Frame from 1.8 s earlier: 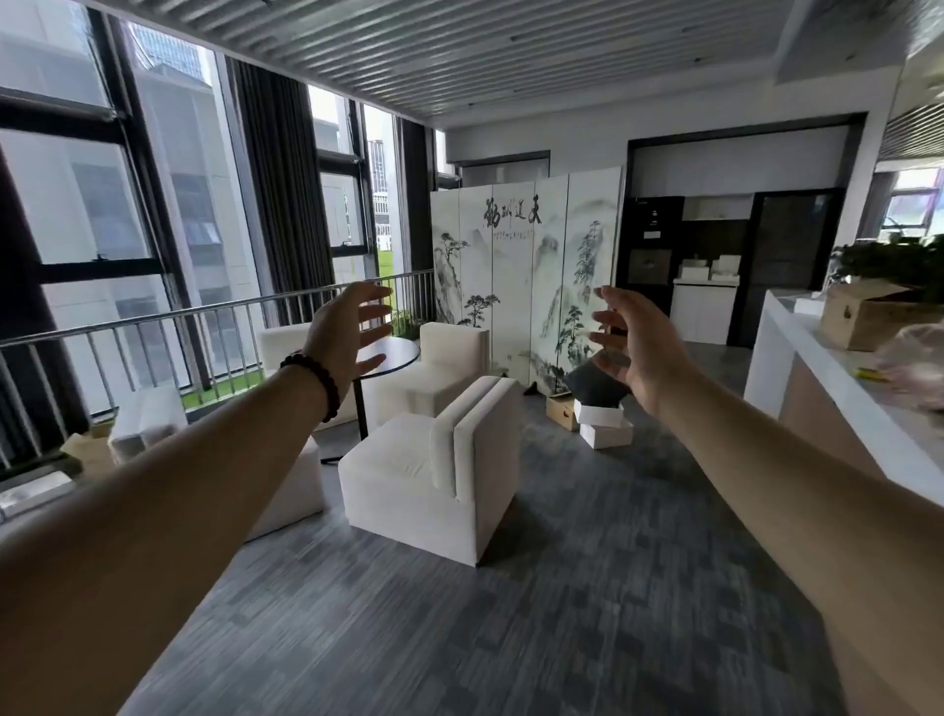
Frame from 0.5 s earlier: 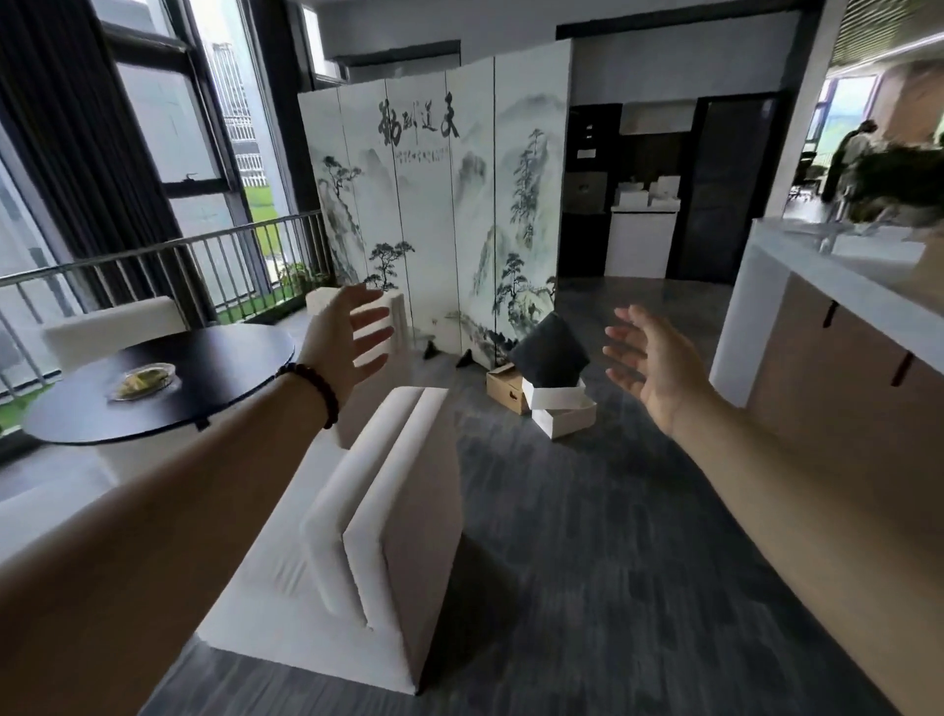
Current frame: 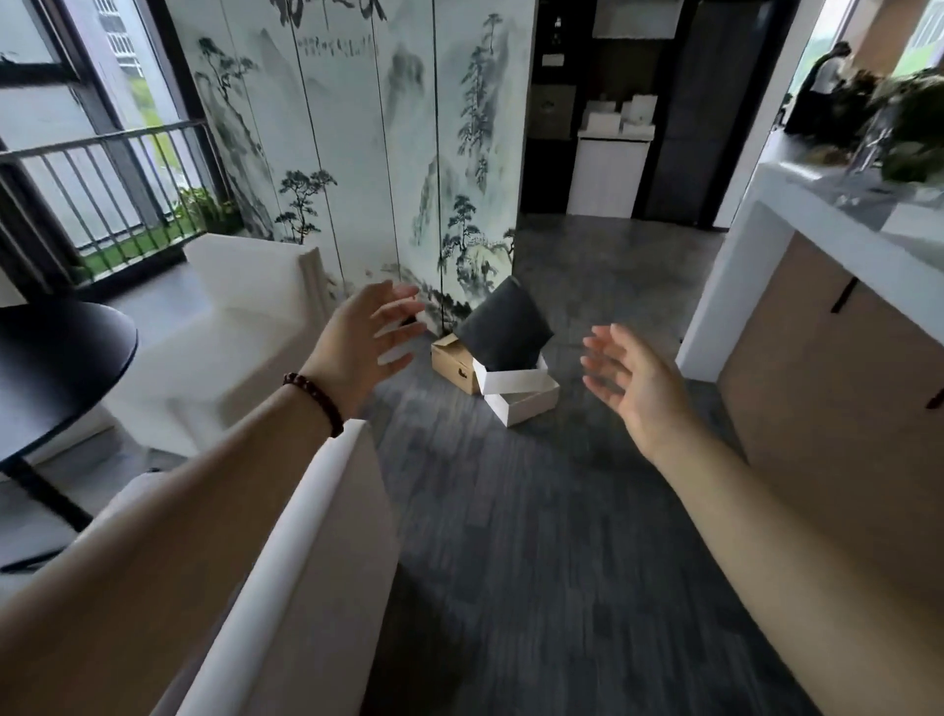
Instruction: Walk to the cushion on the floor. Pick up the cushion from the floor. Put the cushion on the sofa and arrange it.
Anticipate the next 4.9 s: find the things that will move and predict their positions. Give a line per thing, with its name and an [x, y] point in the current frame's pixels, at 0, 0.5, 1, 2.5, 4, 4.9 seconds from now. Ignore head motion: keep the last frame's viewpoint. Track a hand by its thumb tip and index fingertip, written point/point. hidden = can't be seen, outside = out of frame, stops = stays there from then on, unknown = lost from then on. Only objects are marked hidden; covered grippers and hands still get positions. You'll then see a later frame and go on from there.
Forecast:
dark gray square cushion: [504, 328] [504, 328] [504, 328] [508, 302] [312, 115] [224, 126]
left hand: [391, 284]/[418, 290] [429, 204]/[441, 207] [465, 208]/[471, 207] [490, 275]/[486, 276] [264, 80]/[254, 91] [180, 88]/[173, 104]
right hand: [609, 327]/[591, 331] [538, 222]/[529, 223] [536, 212]/[532, 213] [507, 261]/[516, 266] [338, 82]/[338, 78] [237, 90]/[238, 87]

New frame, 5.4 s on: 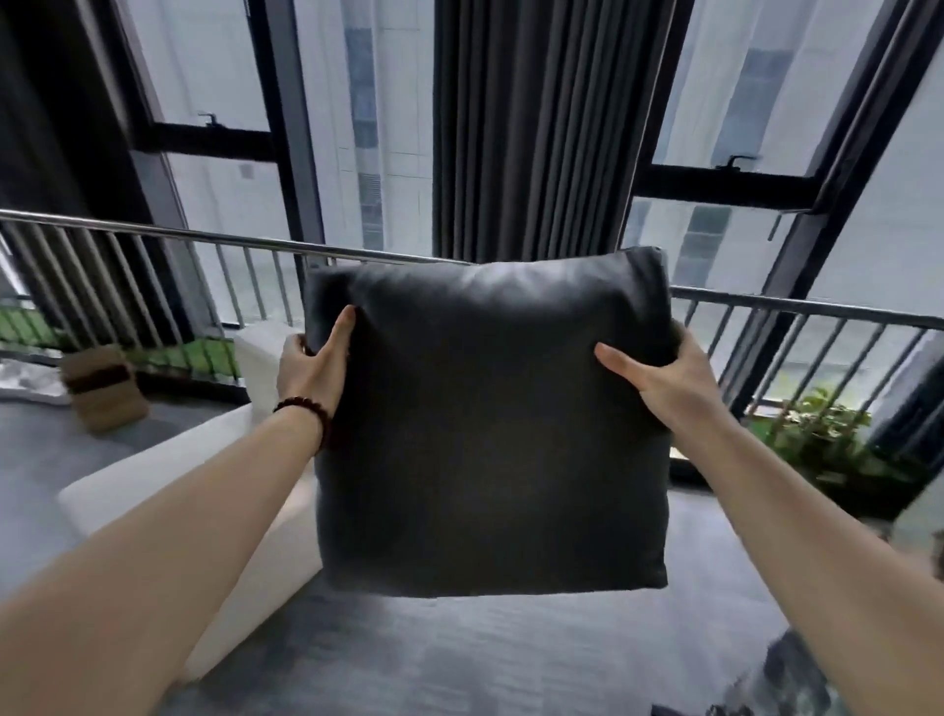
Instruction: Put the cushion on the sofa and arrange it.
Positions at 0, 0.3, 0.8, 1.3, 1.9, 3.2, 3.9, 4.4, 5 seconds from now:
dark gray square cushion: [491, 428] [375, 366] [224, 354] [159, 358] [198, 434] [232, 387] [255, 395] [243, 392] [232, 393]
left hand: [348, 302]/[338, 336] [248, 295]/[229, 325] [79, 310]/[73, 354] [47, 334]/[43, 361] [130, 417]/[111, 451] [170, 404]/[181, 434] [194, 409]/[188, 424] [226, 401]/[214, 420] [217, 402]/[206, 419]
right hand: [595, 346]/[632, 319] [427, 297]/[450, 272] [251, 288]/[264, 273] [181, 308]/[192, 305] [208, 395]/[217, 397] [226, 350]/[243, 352] [186, 358]/[178, 351] [210, 385]/[207, 390] [199, 410]/[201, 423]

